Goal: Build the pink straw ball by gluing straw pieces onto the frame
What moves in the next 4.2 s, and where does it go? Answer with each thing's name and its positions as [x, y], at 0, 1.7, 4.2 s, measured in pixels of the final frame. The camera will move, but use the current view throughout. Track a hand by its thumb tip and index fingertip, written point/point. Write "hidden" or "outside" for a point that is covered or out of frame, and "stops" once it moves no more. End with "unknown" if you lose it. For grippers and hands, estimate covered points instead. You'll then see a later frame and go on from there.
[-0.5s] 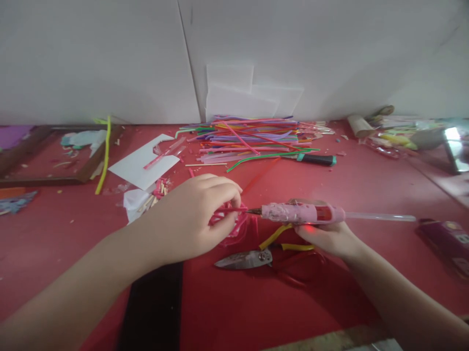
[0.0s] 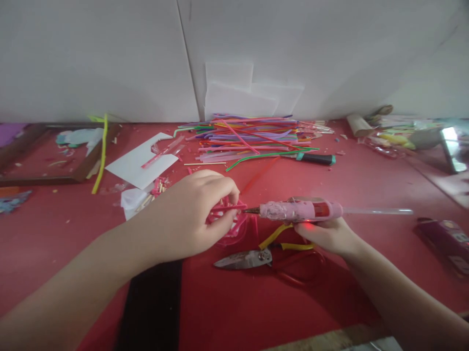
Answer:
pink hot glue gun: [299, 211] hidden [338, 214]
pink straw ball frame: [229, 224] [229, 224] [215, 227]
short pink straw piece: [229, 208] [218, 212] hidden
left hand: [231, 210]/[232, 209] [228, 210]/[228, 215] [222, 234]/[207, 196]

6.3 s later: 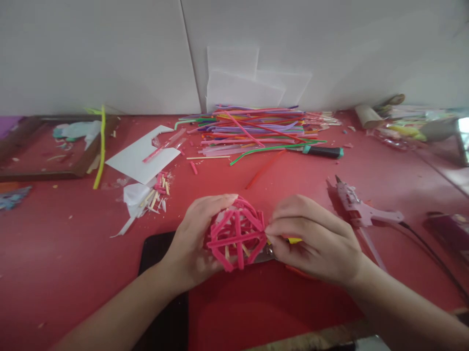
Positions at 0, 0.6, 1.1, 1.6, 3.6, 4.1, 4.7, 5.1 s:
pink hot glue gun: [358, 209] [358, 209] [358, 209] [358, 209] [358, 209] [358, 209] [380, 191] [335, 249]
pink straw ball frame: [237, 235] [238, 235] [240, 238] [249, 242] [225, 222] [211, 206] [219, 213] [230, 218]
left hand: [243, 255]/[237, 205] [243, 252]/[235, 203] [246, 251]/[240, 205] [246, 253]/[245, 217] [237, 237]/[217, 194] [239, 232]/[210, 193] [233, 228]/[207, 185] [235, 232]/[217, 189]
right hand: [274, 229]/[266, 243] [266, 234]/[265, 236] [269, 237]/[270, 236] [252, 265]/[246, 217] [287, 222]/[286, 242] [366, 201]/[368, 169] [377, 201]/[372, 188] [313, 252]/[299, 237]

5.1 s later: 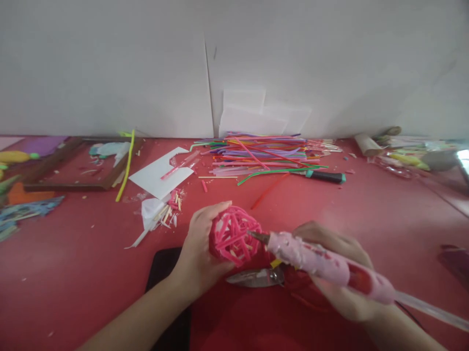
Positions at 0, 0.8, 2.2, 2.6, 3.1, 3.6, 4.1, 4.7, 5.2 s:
pink hot glue gun: [328, 265] [316, 272] [338, 227] [352, 224] stops
pink straw ball frame: [237, 235] [238, 238] [230, 224] [237, 222] [236, 221] [242, 227] stops
short pink straw piece: [263, 246] [263, 246] [263, 246] [263, 246] hidden hidden [242, 195] [243, 192] [246, 203]
left hand: [241, 251]/[227, 206] [245, 250]/[228, 207] [243, 242]/[223, 205] [238, 241]/[228, 207] [245, 247]/[217, 202] [251, 272]/[222, 205] [225, 200]/[226, 200] [218, 196]/[218, 203] [221, 207]/[218, 215]
right hand: [317, 275]/[303, 259] [309, 269]/[300, 261] [358, 238]/[340, 223] [348, 219]/[328, 207] [279, 235]/[273, 236] [286, 198]/[283, 203] [257, 192]/[245, 193] [265, 179]/[259, 188] [265, 203]/[265, 209]

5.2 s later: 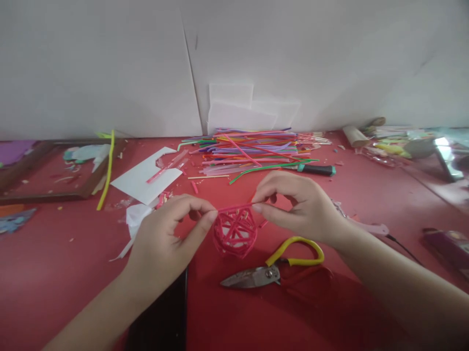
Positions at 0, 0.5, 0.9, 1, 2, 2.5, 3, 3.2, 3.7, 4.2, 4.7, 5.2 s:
short pink straw piece: [235, 208] [236, 214] [235, 216] [236, 216] [236, 218] [237, 216] [237, 218] stops
left hand: [211, 212]/[209, 220] [212, 216]/[211, 224] [214, 218]/[211, 227] [214, 218]/[211, 227] [212, 221]/[211, 229] [212, 221]/[213, 228] [213, 222]/[213, 230] [212, 222]/[212, 229] [211, 223]/[211, 230] [211, 223]/[212, 231] [211, 225]/[213, 231] [211, 218]/[210, 234]
right hand: [257, 205]/[257, 211] [257, 211]/[258, 216] [255, 217]/[258, 219] [255, 218]/[257, 219] [253, 217]/[258, 219] [256, 212]/[256, 216] [256, 215]/[258, 219] [255, 215]/[257, 218] [254, 216]/[257, 220] [253, 218]/[259, 220] [253, 219]/[259, 220] [247, 212]/[257, 223]

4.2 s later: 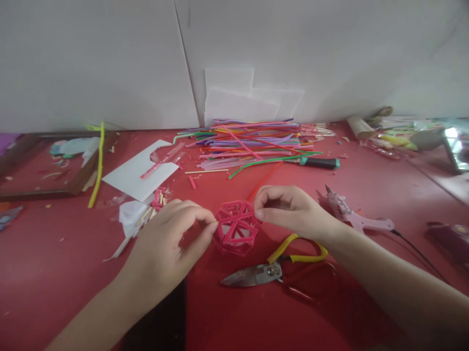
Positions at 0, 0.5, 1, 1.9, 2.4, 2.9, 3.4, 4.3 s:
left hand: [209, 222]/[210, 230] [209, 223]/[211, 230] [209, 216]/[208, 233] [218, 209]/[215, 236] [226, 224]/[217, 231] [222, 221]/[216, 230] stops
right hand: [254, 215]/[260, 218] [254, 216]/[261, 217] [248, 209]/[258, 220] [245, 219]/[257, 222] [244, 219]/[258, 220] [247, 218]/[255, 219] [249, 217]/[259, 218] [246, 220]/[254, 221]

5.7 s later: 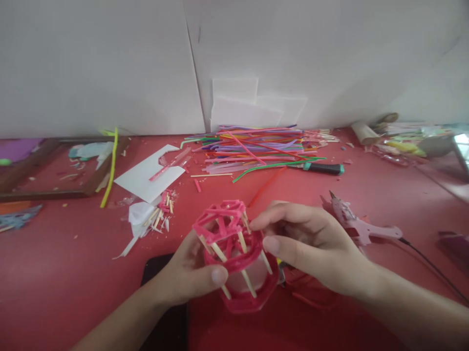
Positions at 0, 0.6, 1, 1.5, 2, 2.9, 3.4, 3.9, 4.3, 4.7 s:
pink hot glue gun: [355, 223] [355, 223] [355, 223] [355, 223] [382, 254] [348, 268] [353, 273] stops
pink straw ball frame: [234, 255] [238, 256] [241, 257] [229, 239] [229, 236] [239, 242] stops
left hand: [234, 267]/[242, 219] [239, 276]/[246, 226] [236, 287]/[244, 224] [222, 261]/[226, 222] [238, 271]/[227, 211] [242, 279]/[237, 212] [241, 272]/[242, 212] [242, 271]/[242, 215] [241, 272]/[240, 211] [239, 271]/[237, 211]
right hand: [261, 242]/[248, 231] [265, 252]/[254, 243] [264, 250]/[256, 241] unknown

